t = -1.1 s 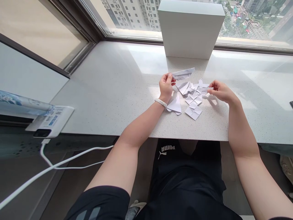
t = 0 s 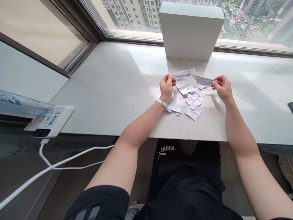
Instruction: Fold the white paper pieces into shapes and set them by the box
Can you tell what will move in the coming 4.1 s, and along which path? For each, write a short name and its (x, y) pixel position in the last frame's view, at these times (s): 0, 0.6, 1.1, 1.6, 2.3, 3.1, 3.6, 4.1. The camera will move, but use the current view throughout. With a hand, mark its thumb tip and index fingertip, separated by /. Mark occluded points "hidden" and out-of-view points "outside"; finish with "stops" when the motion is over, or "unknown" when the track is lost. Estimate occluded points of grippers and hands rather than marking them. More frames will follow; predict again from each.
long boat-shaped folded paper: (184, 75) (193, 82) (194, 84) stops
long boat-shaped folded paper: (203, 81) (196, 83) (196, 85) (197, 85) (198, 85) (198, 84) (198, 85) (197, 86)
left hand: (174, 70)/(172, 76) (186, 77)/(184, 79) (188, 80)/(188, 81) (189, 85)/(190, 78) (190, 84)/(190, 81) (189, 82)/(188, 81) stops
right hand: (208, 81)/(214, 81) (203, 82)/(207, 84) (202, 81)/(207, 83) (202, 82)/(210, 81) (204, 83)/(208, 80) (206, 83)/(209, 79) (205, 85)/(208, 80) (204, 83)/(208, 80)

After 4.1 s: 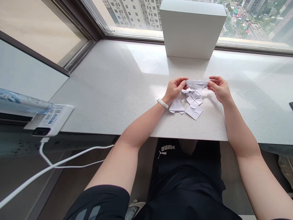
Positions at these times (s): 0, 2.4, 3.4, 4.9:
long boat-shaped folded paper: (197, 84) (206, 64) stops
long boat-shaped folded paper: (198, 85) (206, 64) stops
heart-shaped folded paper: (185, 89) (185, 89) (185, 83) (179, 73)
left hand: (189, 80)/(188, 80) (177, 72)/(176, 78) (182, 85)/(181, 84) (181, 73)/(181, 74)
right hand: (205, 82)/(209, 79) (213, 79)/(216, 81) (197, 91)/(198, 90) (173, 114)/(173, 113)

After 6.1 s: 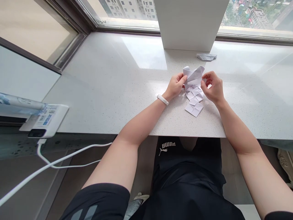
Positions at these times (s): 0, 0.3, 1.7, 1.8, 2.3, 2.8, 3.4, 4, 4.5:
heart-shaped folded paper: (189, 73) (193, 76) (186, 70) (179, 67) (175, 66) (175, 66) (175, 66) (175, 66) (182, 68)
heart-shaped folded paper: (196, 75) (196, 76) (186, 70) (179, 67) (175, 66) (175, 66) (175, 66) (175, 66) (182, 68)
triangular folded paper: hidden hidden hidden hidden (186, 87) (186, 87) (186, 87) (189, 86) (196, 73)
small V-shaped folded paper: (193, 84) (193, 84) (193, 84) (193, 84) (192, 85) (197, 82) (204, 86) hidden hidden
small V-shaped folded paper: hidden hidden hidden (193, 89) (193, 89) (198, 87) (204, 90) hidden hidden
square folded paper: (196, 91) (196, 91) (196, 91) (196, 91) (198, 90) (200, 89) (207, 95) (207, 97) (207, 99)
left hand: (190, 72)/(189, 79) (195, 78)/(193, 81) (190, 76)/(188, 71) (184, 70)/(181, 66) (179, 69)/(176, 66) (179, 69)/(176, 66) (179, 70)/(177, 66) (180, 70)/(177, 67) (187, 72)/(184, 68)
right hand: (197, 81)/(198, 78) (200, 78)/(200, 76) (203, 73)/(204, 72) (201, 77)/(202, 73) (193, 89)/(192, 86) (199, 84)/(200, 76) (206, 84)/(204, 78) (196, 89)/(192, 85) (193, 83)/(195, 83)

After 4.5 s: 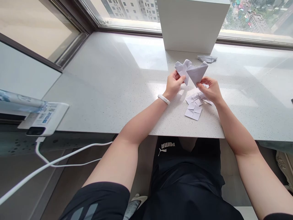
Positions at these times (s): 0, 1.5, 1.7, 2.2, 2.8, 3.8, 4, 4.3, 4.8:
heart-shaped folded paper: (183, 69) (194, 71) (194, 71) (195, 70) (195, 70) (196, 71) (196, 71) (193, 70) (191, 68)
heart-shaped folded paper: (183, 69) (195, 71) (195, 71) (195, 70) (196, 70) (196, 71) (196, 71) (194, 70) (191, 68)
triangular folded paper: (197, 74) (197, 72) (196, 72) (197, 70) (197, 70) (197, 71) (197, 71) (194, 70) (192, 68)
left hand: (188, 73)/(185, 69) (196, 77)/(196, 76) (197, 79)/(196, 76) (197, 79)/(197, 75) (197, 79)/(197, 75) (198, 78)/(198, 77) (198, 78)/(198, 77) (195, 77)/(194, 76) (192, 75)/(192, 72)
right hand: (194, 84)/(195, 84) (192, 81)/(198, 81) (192, 82)/(198, 80) (193, 80)/(198, 76) (192, 82)/(198, 78) (197, 77)/(199, 79) (196, 78)/(199, 79) (192, 80)/(198, 81) (192, 81)/(197, 82)

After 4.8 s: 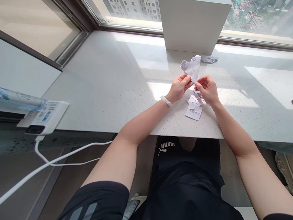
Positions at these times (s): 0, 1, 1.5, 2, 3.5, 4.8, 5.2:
heart-shaped folded paper: (192, 68) hidden hidden (228, 60) stops
heart-shaped folded paper: (192, 68) hidden hidden (228, 60) stops
triangular folded paper: (192, 68) hidden hidden (228, 60) stops
small V-shaped folded paper: hidden (201, 83) (201, 83) (201, 83) (197, 80) (194, 77) (190, 72)
left hand: (192, 75)/(192, 73) (187, 75)/(186, 69) (188, 76)/(186, 72) (188, 76)/(187, 73) (192, 82)/(189, 83) (193, 77)/(190, 81) (191, 72)/(187, 77)

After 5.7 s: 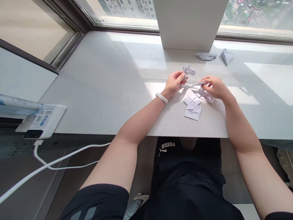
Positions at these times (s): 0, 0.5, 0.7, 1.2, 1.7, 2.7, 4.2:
small V-shaped folded paper: (189, 71) (190, 73) (192, 76) (194, 78) (192, 76) hidden (194, 78)
small V-shaped folded paper: (200, 84) (199, 78) (196, 80) (195, 79) (192, 76) hidden (194, 78)
small V-shaped folded paper: (204, 94) (204, 94) (204, 94) (204, 94) (204, 94) (202, 74) (195, 79)
left hand: (190, 71)/(186, 76) (190, 72)/(188, 77) (192, 75)/(190, 81) (193, 76)/(192, 82) (193, 73)/(190, 78) unknown
right hand: (198, 86)/(198, 87) (199, 76)/(200, 78) (196, 77)/(196, 79) (195, 77)/(200, 79) (197, 83)/(200, 81) (201, 73)/(201, 74) (195, 75)/(197, 79)

